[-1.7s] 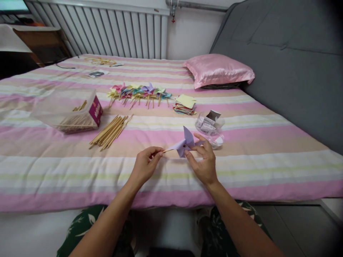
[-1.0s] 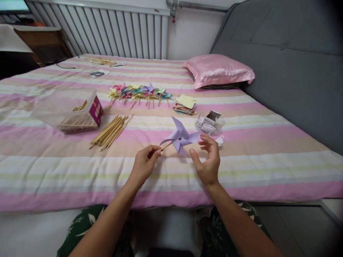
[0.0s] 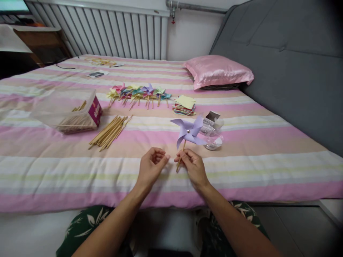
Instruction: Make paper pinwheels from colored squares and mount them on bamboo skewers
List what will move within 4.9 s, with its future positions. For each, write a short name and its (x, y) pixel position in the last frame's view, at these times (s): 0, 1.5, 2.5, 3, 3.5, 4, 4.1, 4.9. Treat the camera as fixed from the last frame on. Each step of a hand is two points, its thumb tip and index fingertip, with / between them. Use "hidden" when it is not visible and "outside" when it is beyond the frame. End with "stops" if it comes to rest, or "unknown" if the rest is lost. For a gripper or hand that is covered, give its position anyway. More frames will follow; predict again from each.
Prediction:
purple paper pinwheel on a bamboo skewer: (188, 132) (162, 145) (168, 141) (168, 141) (165, 141) (161, 143) (160, 145) (156, 148)
left hand: (171, 156)/(165, 154) (151, 143)/(153, 148) (170, 157)/(168, 164) (171, 158)/(168, 165) (173, 160)/(171, 170) (147, 144)/(146, 141) (148, 145)/(148, 141) (147, 145)/(150, 143)
right hand: (181, 152)/(177, 156) (169, 165)/(166, 170) (171, 162)/(167, 167) (170, 162)/(168, 168) (170, 162)/(169, 172) (169, 164)/(165, 167) (169, 165)/(165, 168) (168, 166)/(164, 171)

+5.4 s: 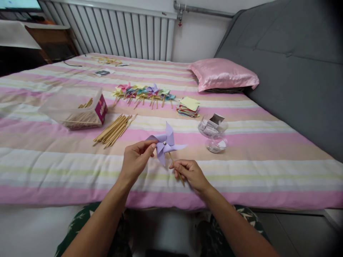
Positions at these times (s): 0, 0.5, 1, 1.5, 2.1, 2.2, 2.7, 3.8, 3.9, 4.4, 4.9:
purple paper pinwheel on a bamboo skewer: (165, 143) (167, 141) (176, 138) (181, 136) (167, 144) (165, 146) (163, 149) (163, 150) (163, 149) (183, 135) (187, 134)
left hand: (157, 146)/(158, 143) (157, 145)/(158, 140) (163, 151)/(162, 152) (180, 173)/(182, 175) (160, 150)/(164, 146) (162, 150)/(165, 147) (165, 149)/(163, 147) (165, 149)/(163, 149) (165, 149)/(164, 149) (173, 154)/(175, 153) (180, 172)/(182, 177)
right hand: (174, 164)/(169, 168) (174, 162)/(170, 167) (176, 160)/(172, 161) (178, 158)/(173, 160) (171, 167)/(166, 169) (170, 168)/(165, 170) (169, 171)/(164, 172) (168, 172)/(163, 176) (168, 171)/(163, 175) (179, 157)/(174, 157) (180, 157)/(174, 156)

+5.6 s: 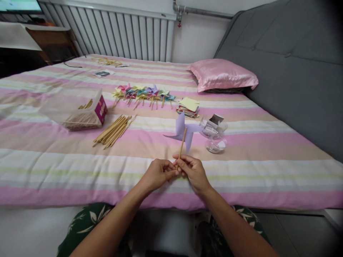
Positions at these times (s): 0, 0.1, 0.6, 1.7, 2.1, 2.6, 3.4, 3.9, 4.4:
purple paper pinwheel on a bamboo skewer: (185, 131) (184, 132) (185, 134) (187, 129) (197, 130) (198, 128) (200, 128) (196, 126) (195, 125)
left hand: (180, 173)/(178, 174) (180, 173)/(177, 175) (180, 173)/(176, 174) (178, 168)/(176, 169) (177, 166)/(176, 167) stops
right hand: (177, 160)/(173, 157) (177, 160)/(173, 157) (177, 161)/(172, 158) (177, 160)/(178, 160) (179, 158)/(180, 158) (178, 159)/(178, 160) stops

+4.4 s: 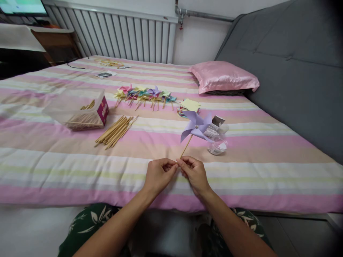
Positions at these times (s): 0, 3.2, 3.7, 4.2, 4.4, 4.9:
purple paper pinwheel on a bamboo skewer: (197, 126) hidden (132, 89) stops

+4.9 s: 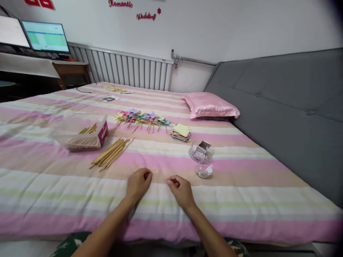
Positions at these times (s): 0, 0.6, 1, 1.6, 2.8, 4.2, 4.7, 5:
pale yellow paper square: (182, 129) (182, 129) (176, 127) (176, 128) (170, 127) (162, 183) (161, 179) (164, 183)
left hand: (150, 174)/(151, 175) (150, 173)/(151, 176) (149, 174)/(151, 178) (149, 174)/(151, 178) (148, 172)/(149, 175) (163, 186)/(163, 172) (162, 184)/(152, 169) (162, 184)/(154, 168)
right hand: (169, 180)/(167, 181) (176, 134)/(178, 131) (174, 128)/(177, 127) (173, 129)/(177, 129) (174, 131)/(175, 131) (158, 187)/(164, 171) (164, 179)/(168, 168) (168, 170)/(167, 164)

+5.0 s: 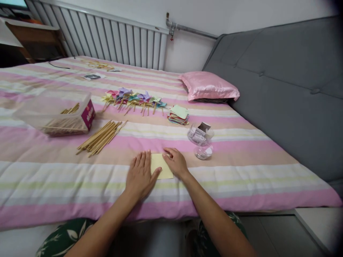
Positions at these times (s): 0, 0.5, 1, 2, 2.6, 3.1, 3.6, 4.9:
left hand: (159, 168)/(149, 152) (153, 160)/(146, 149) (152, 159)/(145, 148) (161, 175)/(160, 158) (160, 174)/(151, 155) (155, 162)/(146, 150) (156, 163)/(146, 148) (157, 162)/(158, 160)
right hand: (165, 153)/(163, 148) (172, 152)/(170, 151) (174, 165)/(176, 157) (157, 173)/(160, 156) unknown

